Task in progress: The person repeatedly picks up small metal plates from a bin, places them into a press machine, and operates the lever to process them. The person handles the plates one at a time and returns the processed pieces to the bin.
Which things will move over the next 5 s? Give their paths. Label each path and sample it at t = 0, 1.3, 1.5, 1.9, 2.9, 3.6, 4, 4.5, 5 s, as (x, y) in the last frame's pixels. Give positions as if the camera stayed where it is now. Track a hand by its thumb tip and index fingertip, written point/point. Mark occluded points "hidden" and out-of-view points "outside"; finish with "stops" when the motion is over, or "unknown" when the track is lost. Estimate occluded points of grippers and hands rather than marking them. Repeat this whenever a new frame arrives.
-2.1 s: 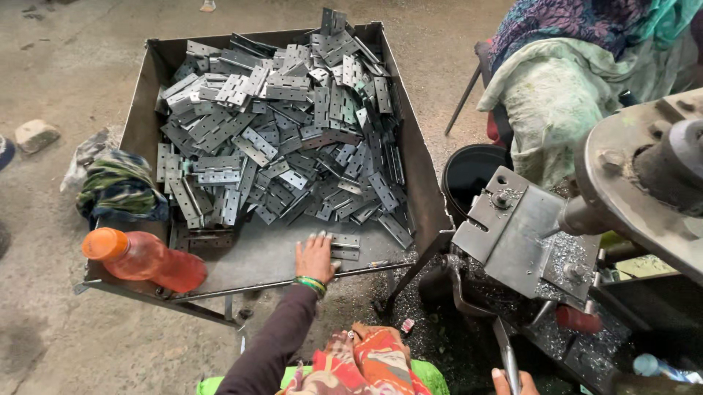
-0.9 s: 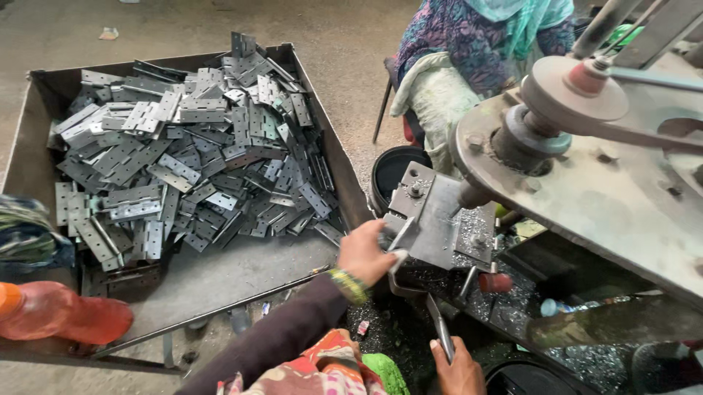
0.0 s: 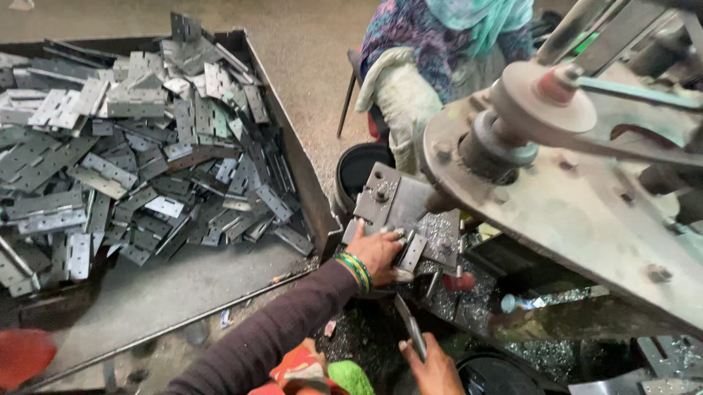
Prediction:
steel hinge plate: (408, 250) (407, 227) (407, 221) (409, 217) (407, 212) (410, 218) (411, 202) stops
metal press lever: (412, 327) (399, 335) (407, 329) (402, 332) (403, 330) (409, 324) (410, 328) (405, 330) (397, 340)
left hand: (395, 274)/(398, 243) (391, 251)/(400, 227) (394, 242)/(401, 218) (400, 237)/(402, 215) (394, 230)/(399, 215) (395, 237)/(400, 224) (399, 220)/(401, 216) (398, 223)/(399, 214) (397, 226)/(404, 209)
right hand: (403, 342)/(414, 342) (393, 345)/(411, 341) (403, 344)/(416, 347) (397, 340)/(407, 349) (396, 342)/(409, 344) (404, 334)/(416, 339) (405, 339)/(414, 345) (399, 345)/(411, 352) (387, 353)/(406, 355)

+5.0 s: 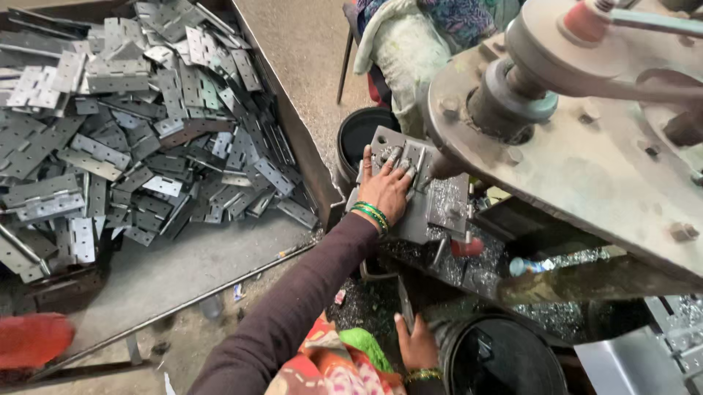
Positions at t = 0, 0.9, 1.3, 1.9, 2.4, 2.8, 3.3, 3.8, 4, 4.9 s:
steel hinge plate: (415, 168) (430, 211) (429, 216) (417, 202) (405, 213) (416, 202) (413, 205) (412, 208) (413, 205) (414, 189)
metal press lever: (406, 304) (423, 288) (424, 291) (421, 292) (417, 292) (411, 294) (419, 295) (418, 294) (414, 294) (409, 300)
left hand: (402, 193)/(409, 174) (424, 214)/(423, 202) (420, 248)/(422, 222) (409, 219)/(418, 189) (403, 235)/(389, 197) (413, 235)/(407, 199) (406, 239)/(403, 208) (400, 236)/(401, 208) (401, 234)/(402, 208) (397, 218)/(402, 199)
right hand: (397, 316)/(415, 317) (417, 299)/(426, 303) (418, 303)/(428, 300) (416, 307)/(424, 309) (410, 307)/(421, 309) (411, 308)/(425, 311) (415, 309)/(426, 316) (414, 304)/(426, 315) (408, 307)/(418, 319) (404, 314)/(415, 314)

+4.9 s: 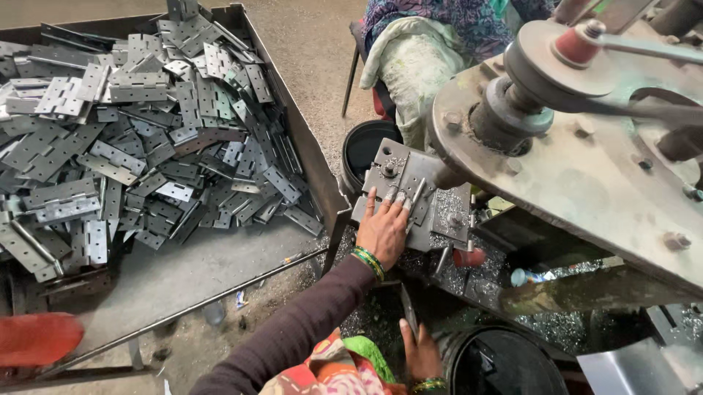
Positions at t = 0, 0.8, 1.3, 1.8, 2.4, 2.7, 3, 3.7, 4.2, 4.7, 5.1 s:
steel hinge plate: (416, 201) (418, 190) (418, 186) (418, 181) (419, 180) (416, 180) (418, 175) hidden hidden hidden hidden
metal press lever: (410, 312) (420, 301) (412, 306) (414, 308) (412, 313) (420, 305) (406, 315) (427, 304) (434, 298) (448, 301) (442, 301)
left hand: (400, 229)/(404, 210) (400, 220)/(405, 204) (402, 217)/(406, 195) (405, 208)/(406, 193) (410, 201)/(410, 194) (403, 208)/(407, 192) (406, 207)/(410, 191) (413, 227)/(410, 194) (283, 219)/(294, 192) (310, 151)/(311, 146) (287, 180)/(290, 175)
right hand: (405, 325)/(416, 326) (417, 314)/(428, 324) (408, 319)/(421, 327) (404, 320)/(415, 331) (404, 325)/(418, 330) (415, 318)/(425, 325) (400, 326)/(413, 330) (424, 316)/(432, 316) (425, 302)/(432, 300) (438, 305)/(446, 304) (433, 308)/(441, 308)

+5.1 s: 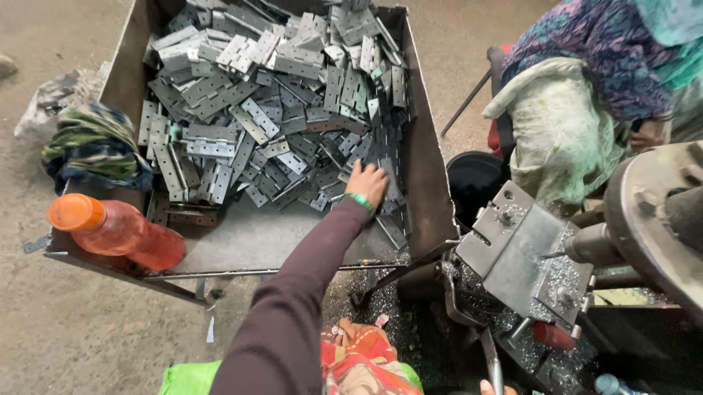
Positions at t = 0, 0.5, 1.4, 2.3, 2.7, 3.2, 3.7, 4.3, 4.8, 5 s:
steel hinge plate: (379, 176) (384, 217) (383, 226) (502, 278) (506, 275) (509, 277) (510, 268) (507, 265) (516, 255) (515, 254)
metal press lever: (492, 362) (490, 360) (487, 365) (471, 356) (477, 350) (460, 359) (461, 359) (453, 361) (461, 357) (455, 358)
left hand: (383, 183)/(386, 178) (376, 225)/(381, 197) (380, 244)/(366, 207) (490, 266)/(489, 228) (484, 299)/(500, 266) (483, 292)/(504, 261) (491, 294)/(505, 257) (481, 284)/(497, 258) (492, 278)/(504, 253) (492, 275)/(506, 249)
right hand: (480, 364)/(487, 367) (479, 368)/(487, 372) (476, 371)/(485, 375) (464, 373)/(470, 379) (464, 366)/(483, 370) (454, 371)/(467, 375) (452, 368)/(467, 376) (445, 365)/(461, 372) (455, 368)/(468, 377) (445, 370)/(461, 377)

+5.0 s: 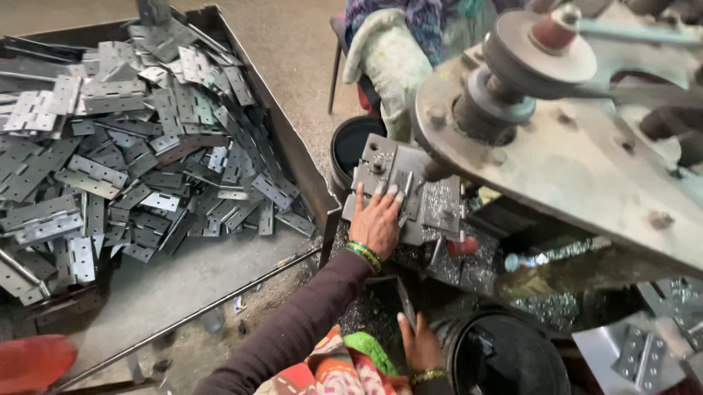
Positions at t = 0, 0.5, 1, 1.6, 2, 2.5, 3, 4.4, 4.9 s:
steel hinge plate: (406, 194) (408, 185) (407, 173) (408, 199) (416, 254) (401, 211) (409, 219) (408, 194) (408, 184)
metal press lever: (408, 304) (406, 308) (408, 307) (416, 298) (417, 293) (419, 297) (417, 301) (408, 309) (411, 308)
left hand: (396, 221)/(398, 194) (397, 208)/(400, 186) (401, 193)/(400, 181) (407, 237)/(401, 196) (402, 250)/(409, 237) (413, 248)/(406, 213) (397, 250)/(400, 211) (393, 217)/(397, 195) (395, 207)/(397, 190)
right hand: (402, 319)/(420, 317) (400, 316)/(420, 313) (402, 317)/(418, 320) (412, 310)/(423, 316) (414, 305)/(423, 314) (412, 309)/(422, 316) (412, 316)/(423, 322) (399, 323)/(415, 337) (404, 322)/(420, 334)

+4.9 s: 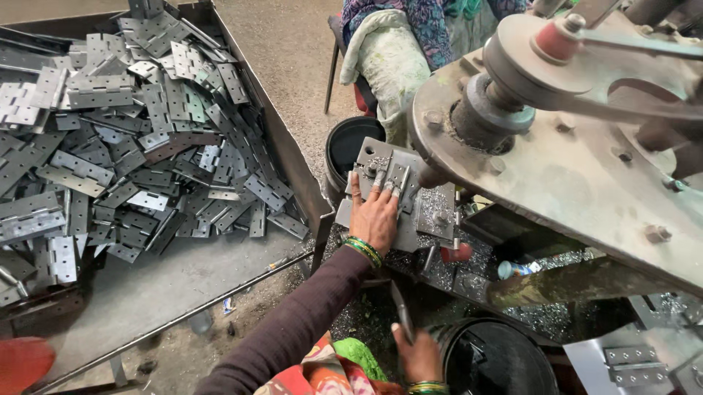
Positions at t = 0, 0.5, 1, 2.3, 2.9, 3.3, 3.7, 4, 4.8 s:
steel hinge plate: hidden hidden hidden hidden hidden (279, 192) (258, 224) (337, 215) (402, 212)
metal press lever: (403, 312) (410, 307) (410, 303) (418, 298) (432, 309) (423, 304) (411, 296) (408, 299) (411, 293)
left hand: (389, 210)/(392, 193) (391, 202)/(392, 199) (389, 200)/(392, 199) (324, 266)/(336, 251) (289, 190)/(288, 176) (283, 196)/(280, 189) (247, 237)/(248, 225) (323, 229)/(324, 208) (403, 243)/(396, 207)
right hand: (396, 326)/(412, 339) (404, 324)/(419, 332) (403, 319)/(417, 331) (411, 313)/(420, 319) (426, 328)/(435, 335) (419, 322)/(428, 326) (406, 313)/(415, 316) (404, 314)/(413, 319) (406, 308)/(420, 313)

